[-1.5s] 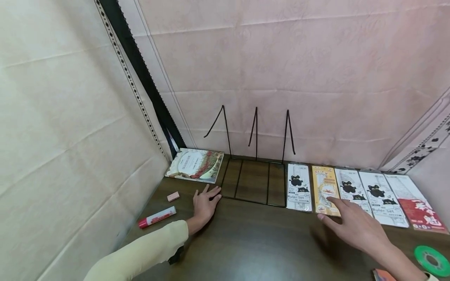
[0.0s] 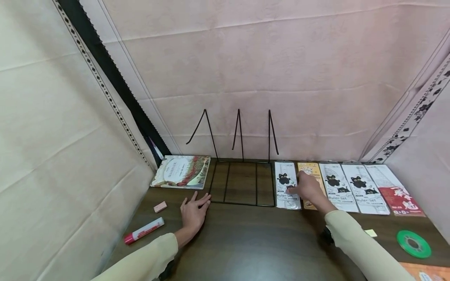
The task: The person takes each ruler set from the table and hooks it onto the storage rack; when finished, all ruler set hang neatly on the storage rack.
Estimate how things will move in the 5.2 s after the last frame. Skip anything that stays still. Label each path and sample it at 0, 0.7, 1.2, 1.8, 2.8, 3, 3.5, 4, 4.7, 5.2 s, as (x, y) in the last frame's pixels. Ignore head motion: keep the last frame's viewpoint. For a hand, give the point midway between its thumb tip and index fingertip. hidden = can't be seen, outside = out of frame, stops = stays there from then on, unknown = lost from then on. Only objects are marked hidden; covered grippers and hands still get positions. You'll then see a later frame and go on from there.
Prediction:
white ruler set with black cat print: (287, 185) (287, 185) (289, 187) (290, 187) (290, 184) (281, 183) (254, 182) (230, 180) (214, 173) (214, 171)
right hand: (290, 186) (291, 184) (292, 186) (292, 184) (295, 181) (287, 182) (261, 180) (242, 179) (226, 173) (223, 171)

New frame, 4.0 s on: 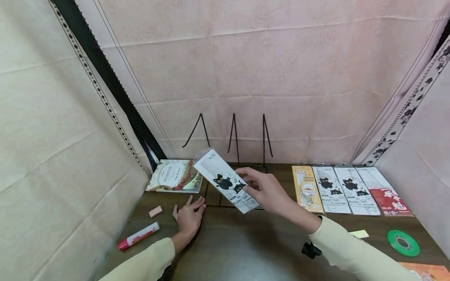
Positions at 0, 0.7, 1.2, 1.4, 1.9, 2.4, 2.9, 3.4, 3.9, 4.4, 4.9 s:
white ruler set with black cat print: (226, 181) (210, 175) (211, 173) (211, 170) (211, 165) (210, 160) (206, 155) (205, 151) (204, 148) stops
right hand: (237, 181) (222, 175) (219, 173) (219, 171) (219, 165) (218, 161) (213, 158) (211, 157) (210, 153) (211, 152) (213, 152)

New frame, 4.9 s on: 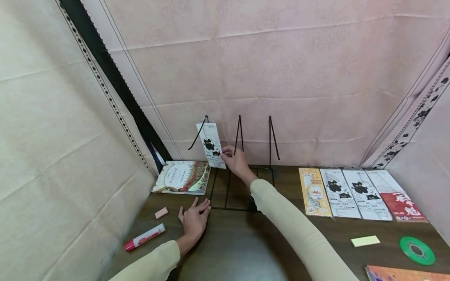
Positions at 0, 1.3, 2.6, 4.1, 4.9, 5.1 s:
right hand: (219, 153) (274, 183) (329, 170) (308, 181) stops

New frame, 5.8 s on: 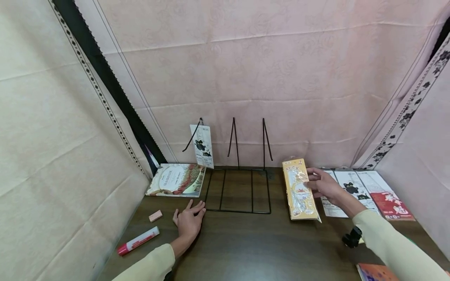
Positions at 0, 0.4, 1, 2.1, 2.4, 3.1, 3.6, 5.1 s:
yellow ruler set: (300, 190) (294, 186) (275, 186) (246, 194) (239, 192) (237, 187) (235, 182) (232, 167)
right hand: (302, 177) (295, 173) (279, 175) (251, 185) (245, 184) (242, 179) (240, 174) (237, 160)

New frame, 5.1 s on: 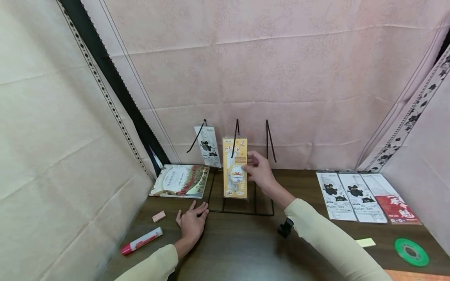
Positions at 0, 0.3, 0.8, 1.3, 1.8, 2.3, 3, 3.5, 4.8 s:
yellow ruler set: (236, 168) (236, 162) (237, 155) (238, 150) stops
right hand: (240, 161) (241, 157) (242, 151) (244, 146) (244, 146) (250, 150) (275, 166) (304, 175) (337, 190)

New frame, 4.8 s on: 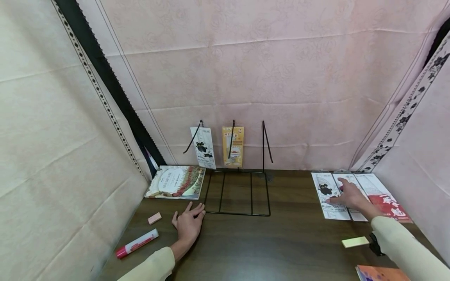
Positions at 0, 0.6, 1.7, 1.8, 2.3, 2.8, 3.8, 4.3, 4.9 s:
white ruler set with black cat print: (330, 196) (330, 196) (328, 195) (328, 195) (326, 195) (324, 195) (314, 191) (309, 192) (302, 193)
right hand: (331, 190) (330, 192) (329, 189) (329, 189) (330, 192) (327, 193) (316, 190) (313, 192) (306, 195)

